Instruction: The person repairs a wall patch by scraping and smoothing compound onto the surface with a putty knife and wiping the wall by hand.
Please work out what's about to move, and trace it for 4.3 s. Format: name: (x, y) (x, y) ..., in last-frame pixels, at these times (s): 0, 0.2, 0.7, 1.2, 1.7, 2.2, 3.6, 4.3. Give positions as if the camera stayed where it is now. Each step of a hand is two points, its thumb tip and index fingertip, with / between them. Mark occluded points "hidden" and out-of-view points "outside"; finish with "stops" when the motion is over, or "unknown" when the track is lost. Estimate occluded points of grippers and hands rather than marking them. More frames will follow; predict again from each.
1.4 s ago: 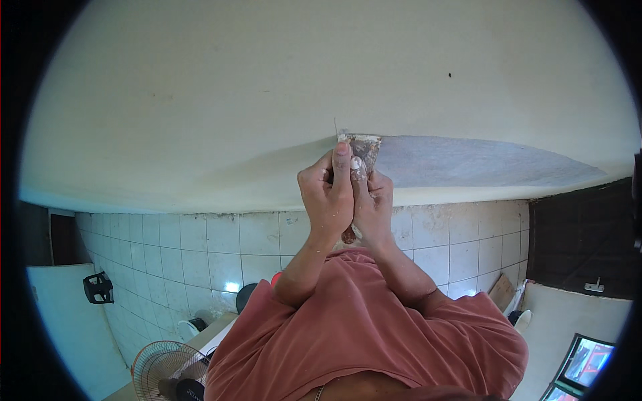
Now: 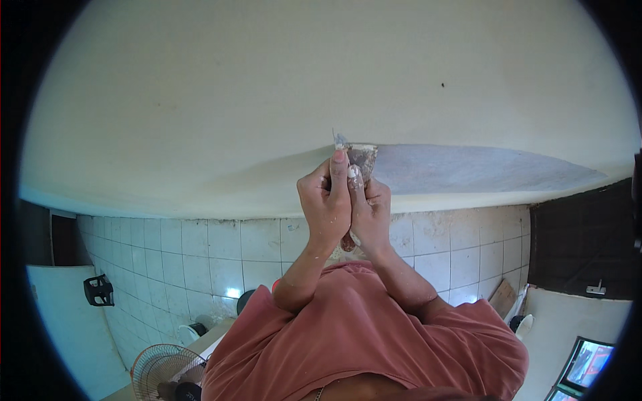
left hand: (337, 155)/(344, 181) (337, 154)/(345, 182) (337, 154)/(344, 181) (338, 147)/(341, 175) (353, 160)/(360, 182) (346, 153)/(355, 180) (350, 145)/(355, 173) (352, 155)/(357, 184)

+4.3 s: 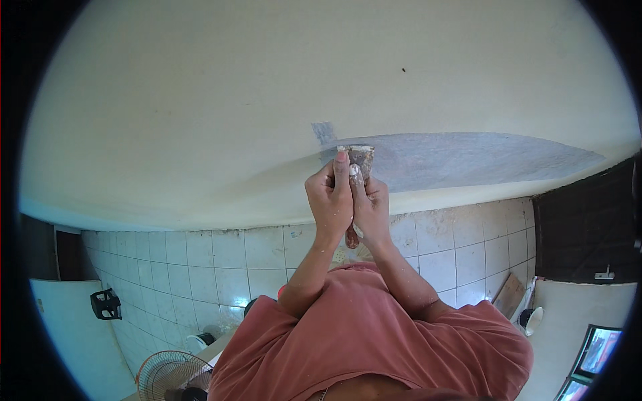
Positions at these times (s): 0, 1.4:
putty knife with brown handle: (354, 190) (354, 174)
left hand: (343, 153)/(350, 181) (342, 137)/(349, 167)

